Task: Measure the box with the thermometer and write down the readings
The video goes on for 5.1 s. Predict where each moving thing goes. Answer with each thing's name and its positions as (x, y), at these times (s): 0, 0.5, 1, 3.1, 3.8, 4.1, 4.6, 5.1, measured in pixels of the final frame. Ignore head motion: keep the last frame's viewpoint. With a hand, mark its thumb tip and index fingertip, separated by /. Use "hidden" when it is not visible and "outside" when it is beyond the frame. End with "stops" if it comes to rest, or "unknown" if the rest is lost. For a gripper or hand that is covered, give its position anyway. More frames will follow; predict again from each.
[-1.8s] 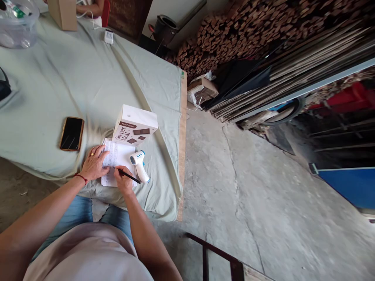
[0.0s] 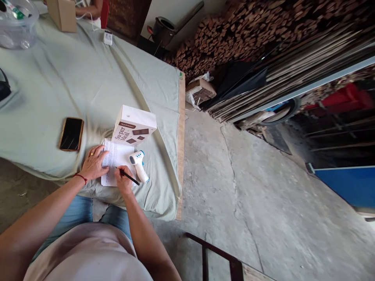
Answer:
white Super Meal box: (134, 126) (131, 126) (129, 119) (134, 130) stops
white and blue infrared thermometer: (139, 165) (137, 163) (139, 147) (137, 165) (139, 168) stops
black pen: (129, 177) (141, 179) (149, 164) (140, 181) (129, 179) stops
left hand: (106, 167)/(109, 154) (115, 141)/(116, 126) (116, 131)/(114, 127) (113, 146)/(111, 131) (108, 170)/(110, 158) stops
right hand: (118, 170)/(117, 170) (135, 170)/(142, 168) (141, 150)/(139, 153) (136, 169)/(140, 168) (116, 171)/(117, 172) stops

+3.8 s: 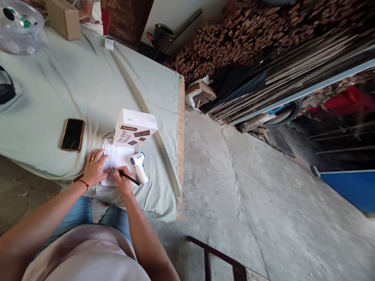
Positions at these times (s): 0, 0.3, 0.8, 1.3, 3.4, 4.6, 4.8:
white Super Meal box: (135, 128) (135, 128) (135, 128) (135, 128) (130, 126) (128, 120) (128, 121)
white and blue infrared thermometer: (139, 167) (139, 167) (139, 167) (139, 167) (139, 158) (135, 142) (135, 143)
black pen: (129, 178) (127, 178) (128, 179) (127, 178) (151, 178) (148, 160) (147, 159)
left hand: (108, 169)/(110, 158) (109, 169)/(110, 158) (109, 169)/(110, 158) (108, 169)/(110, 158) (113, 139)/(112, 130) (113, 135)/(112, 132) (113, 135)/(112, 131)
right hand: (116, 170)/(117, 172) (116, 170)/(116, 172) (116, 171)/(117, 172) (116, 171)/(117, 172) (139, 164)/(142, 163) (136, 146)/(138, 149) (135, 146)/(138, 149)

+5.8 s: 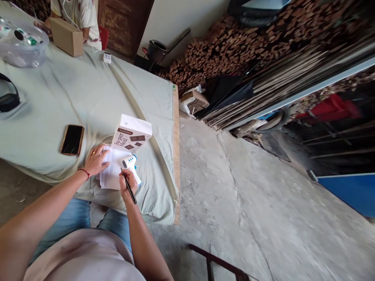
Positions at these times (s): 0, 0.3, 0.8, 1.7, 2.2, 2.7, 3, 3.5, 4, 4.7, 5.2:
white Super Meal box: (132, 133) (132, 133) (132, 133) (132, 133) (132, 133) (132, 133) (132, 133) (132, 133) (130, 134) (126, 127) (128, 122)
white and blue infrared thermometer: (131, 167) (131, 167) (131, 167) (131, 167) (131, 167) (131, 167) (131, 167) (131, 167) (130, 165) (133, 147) (134, 143)
black pen: (129, 189) (126, 186) (125, 185) (125, 186) (124, 187) (125, 186) (125, 186) (124, 187) (136, 185) (143, 165) (145, 162)
left hand: (108, 163)/(109, 152) (106, 172)/(108, 160) (107, 171)/(109, 160) (107, 171)/(110, 159) (107, 171)/(110, 160) (107, 171)/(110, 160) (107, 171)/(110, 160) (107, 171)/(109, 160) (114, 148)/(113, 133) (113, 138)/(110, 135) (113, 137)/(111, 133)
right hand: (122, 175)/(120, 171) (115, 175)/(115, 175) (114, 176)/(114, 177) (115, 177)/(115, 178) (116, 177)/(115, 178) (116, 177)/(116, 178) (116, 177)/(116, 179) (117, 176)/(116, 178) (130, 174)/(133, 173) (133, 150)/(135, 155) (134, 147)/(137, 152)

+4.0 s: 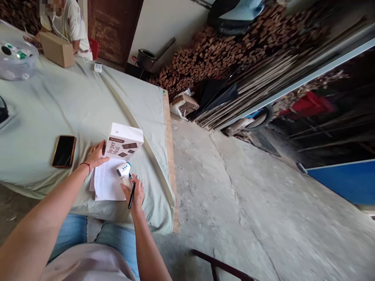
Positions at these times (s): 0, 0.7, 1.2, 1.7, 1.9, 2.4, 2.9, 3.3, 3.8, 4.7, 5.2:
white Super Meal box: (124, 142) (119, 136) (120, 131) (122, 129) (123, 129) (125, 137) (128, 140) stops
white and blue infrared thermometer: (125, 174) (127, 156) (127, 152) (127, 149) (128, 149) (127, 162) (129, 173) stops
black pen: (132, 195) (138, 173) (139, 170) (137, 168) (139, 170) (136, 182) (134, 192) (123, 192) stops
left hand: (109, 157)/(107, 142) (106, 147)/(104, 144) (107, 146)/(105, 142) (108, 146)/(105, 139) (108, 146)/(104, 137) (108, 150)/(106, 139) (102, 173)/(103, 162) (101, 184)/(103, 173) stops
right hand: (125, 183)/(129, 182) (127, 159)/(129, 163) (128, 156)/(131, 160) (127, 153)/(131, 159) (129, 154)/(131, 160) (125, 169)/(131, 170) (123, 179)/(120, 175) (109, 185)/(109, 185) stops

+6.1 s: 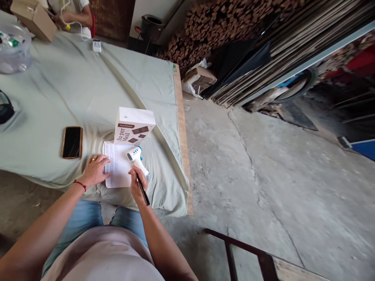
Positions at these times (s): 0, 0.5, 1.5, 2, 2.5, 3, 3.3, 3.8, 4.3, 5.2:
white Super Meal box: (134, 126) (132, 123) (129, 117) (130, 117) (133, 122) (136, 125) stops
white and blue infrared thermometer: (137, 161) (136, 154) (138, 122) (139, 122) (134, 148) (137, 161) stops
black pen: (142, 190) (140, 172) (153, 140) (154, 140) (151, 167) (139, 183) (135, 182) stops
right hand: (132, 171)/(130, 169) (134, 162)/(137, 160) (138, 126)/(141, 129) (139, 126)/(143, 130) (135, 157)/(140, 155) (130, 171)/(127, 167) (121, 175)/(120, 175) stops

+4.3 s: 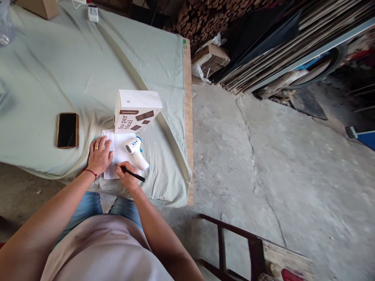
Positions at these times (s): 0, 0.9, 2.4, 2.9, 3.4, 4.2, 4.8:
white Super Meal box: (137, 111) (137, 111) (134, 111) (129, 101) (127, 101) (126, 101) (134, 108)
white and blue infrared thermometer: (137, 152) (137, 152) (135, 149) (147, 132) (141, 106) (144, 104) (136, 139)
black pen: (133, 173) (133, 174) (144, 167) (159, 154) (156, 128) (159, 126) (151, 156)
left hand: (111, 152)/(111, 141) (111, 152)/(111, 141) (112, 137)/(108, 122) (113, 122)/(111, 116) (112, 122)/(110, 116) (113, 123)/(109, 115) (115, 127)/(112, 117)
right hand: (118, 167)/(117, 168) (119, 166)/(119, 167) (137, 158)/(139, 156) (145, 137)/(147, 139) (144, 108)/(146, 116) (145, 107)/(146, 116) (137, 143)/(143, 145)

